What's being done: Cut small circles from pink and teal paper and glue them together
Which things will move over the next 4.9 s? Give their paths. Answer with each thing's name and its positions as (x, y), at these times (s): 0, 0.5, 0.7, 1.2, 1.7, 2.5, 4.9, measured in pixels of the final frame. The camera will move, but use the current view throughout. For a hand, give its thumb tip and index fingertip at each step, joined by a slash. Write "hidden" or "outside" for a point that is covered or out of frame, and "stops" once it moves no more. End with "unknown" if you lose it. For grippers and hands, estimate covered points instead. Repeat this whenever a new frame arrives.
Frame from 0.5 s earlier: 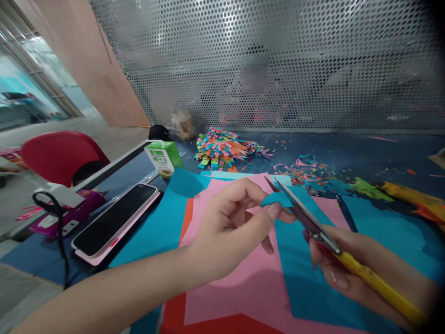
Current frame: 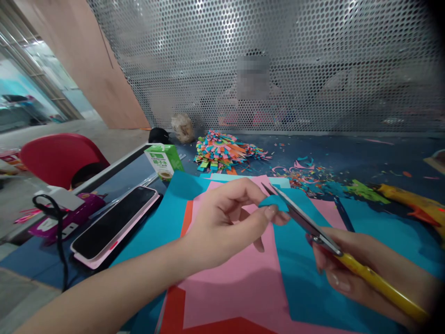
yellow-handled scissors: (330, 245) (333, 245) (331, 243) (329, 243) (330, 244) (328, 239) (329, 234)
left hand: (282, 210)/(270, 215) (280, 209)/(264, 214) (284, 206)/(279, 217) (287, 207)/(294, 234) (284, 213)/(286, 236) (283, 204)/(279, 224) (284, 200)/(277, 222)
right hand: (313, 266)/(318, 269) (313, 270)/(327, 277) (312, 263)/(327, 275) (310, 264)/(324, 273) (318, 277)/(328, 276) (314, 265)/(329, 269) (319, 260)/(337, 267)

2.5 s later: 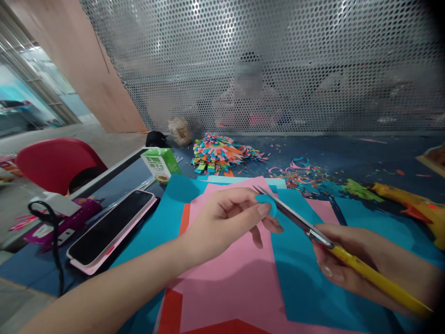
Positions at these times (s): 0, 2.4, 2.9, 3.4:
yellow-handled scissors: (323, 239) (323, 234) (316, 233) (317, 214)
right hand: (309, 265)/(325, 269) (313, 260)/(332, 266) (306, 255)/(327, 263) (300, 229)/(319, 240)

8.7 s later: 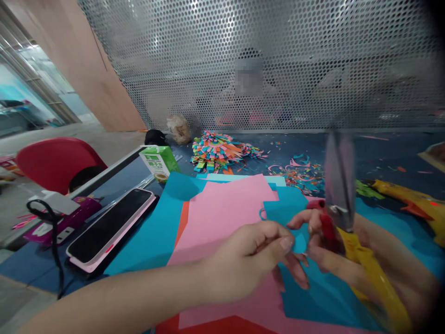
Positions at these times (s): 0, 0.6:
left hand: (304, 234)/(293, 259) (319, 257)/(311, 279)

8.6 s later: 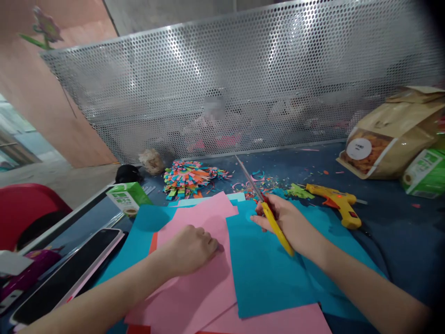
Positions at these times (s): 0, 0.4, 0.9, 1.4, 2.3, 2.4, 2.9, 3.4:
yellow-handled scissors: (264, 203) (285, 186) (282, 185) (282, 187) (281, 189) (272, 194) (268, 198) (267, 200)
small teal paper circle: (253, 212) (264, 194) (263, 194) hidden hidden hidden hidden hidden
notched teal paper sheet: (266, 260) (266, 260) (266, 260) (266, 260) (266, 260) (274, 262) (284, 264) (284, 267)
left hand: (214, 246)/(209, 249) (215, 221)/(210, 228) (256, 181)/(252, 182) (248, 256)/(244, 213) (224, 273)/(232, 234) (228, 271)/(235, 228) (239, 275)/(256, 227) (236, 290)/(268, 269)
right hand: (246, 218)/(261, 213) (259, 196)/(274, 192) (258, 193)/(274, 192) unknown

